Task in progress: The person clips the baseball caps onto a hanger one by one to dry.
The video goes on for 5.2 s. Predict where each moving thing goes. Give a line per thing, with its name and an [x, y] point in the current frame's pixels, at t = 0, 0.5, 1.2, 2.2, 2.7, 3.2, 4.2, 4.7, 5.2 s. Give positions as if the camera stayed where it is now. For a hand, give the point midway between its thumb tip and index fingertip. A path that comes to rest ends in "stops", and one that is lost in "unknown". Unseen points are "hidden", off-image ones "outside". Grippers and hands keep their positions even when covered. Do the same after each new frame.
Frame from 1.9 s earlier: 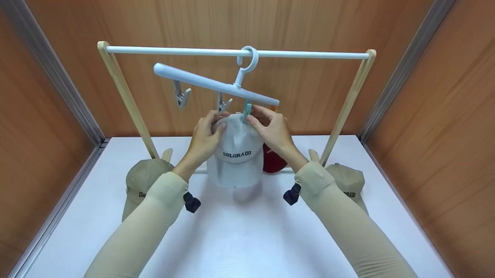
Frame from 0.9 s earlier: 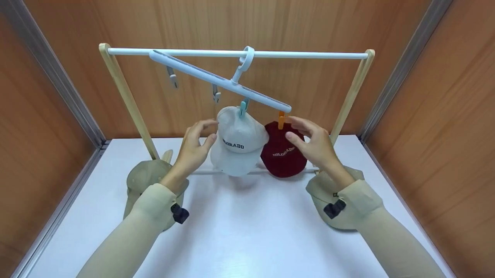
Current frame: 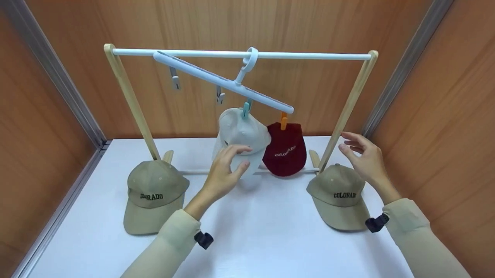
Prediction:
khaki baseball cap: [339, 197] [339, 197] [339, 197] [338, 198] [337, 202] [332, 206] [314, 206] [306, 202] [301, 200]
left hand: [246, 156] [261, 166] [271, 172] [280, 183] [281, 185] [281, 186] [281, 184] [286, 179] [285, 177]
right hand: [338, 140] [347, 148] [350, 158] [342, 166] [339, 169] [333, 171] [315, 170] [307, 168] [301, 168]

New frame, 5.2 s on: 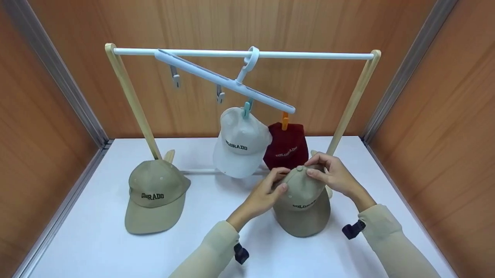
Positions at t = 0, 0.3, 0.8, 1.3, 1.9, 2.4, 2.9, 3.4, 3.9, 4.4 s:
khaki baseball cap: [302, 201] [296, 199] [286, 197] [273, 196] [259, 193] [247, 188] [231, 179] [222, 169] [220, 162] [223, 158]
left hand: [286, 178] [282, 176] [275, 176] [265, 173] [253, 171] [241, 162] [226, 150] [216, 138] [212, 129] [212, 116]
right hand: [303, 169] [299, 168] [293, 169] [284, 168] [271, 168] [260, 163] [245, 152] [236, 142] [232, 132] [231, 124]

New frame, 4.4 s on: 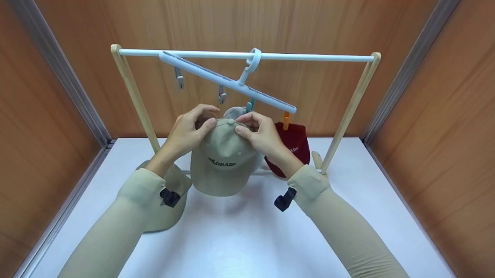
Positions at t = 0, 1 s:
left hand: [214, 116] [221, 95]

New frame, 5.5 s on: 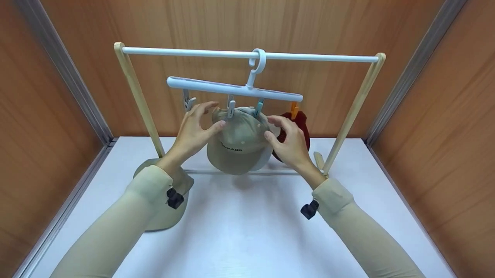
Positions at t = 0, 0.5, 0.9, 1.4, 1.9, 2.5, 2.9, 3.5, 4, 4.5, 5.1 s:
khaki baseball cap: [166, 202] [166, 202] [166, 202] [166, 202] [166, 202] [166, 202] [169, 201] [171, 204] [175, 205] [178, 207] [184, 207]
left hand: [218, 113] [209, 120] [198, 128] [179, 136] [161, 151] [152, 158] [154, 162] [155, 165] [154, 168] [153, 169] [160, 168]
right hand: [263, 125] [273, 132] [277, 136] [273, 145] [268, 153] [256, 167] [249, 172] [244, 174] [240, 175] [238, 175] [229, 175]

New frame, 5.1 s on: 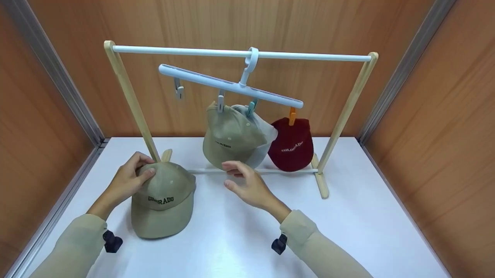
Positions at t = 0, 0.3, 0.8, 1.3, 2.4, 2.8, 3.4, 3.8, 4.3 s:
khaki baseball cap: [163, 200] [169, 198] [174, 195] [182, 197] [180, 177] [176, 171] [171, 161] [170, 157] [168, 150]
left hand: [150, 166] [157, 166] [166, 167] [170, 164] [164, 143] [161, 136] [157, 125] [155, 119] [154, 114]
right hand: [220, 174] [206, 173] [190, 166] [190, 165] [187, 147] [185, 141] [181, 132] [182, 123] [181, 90]

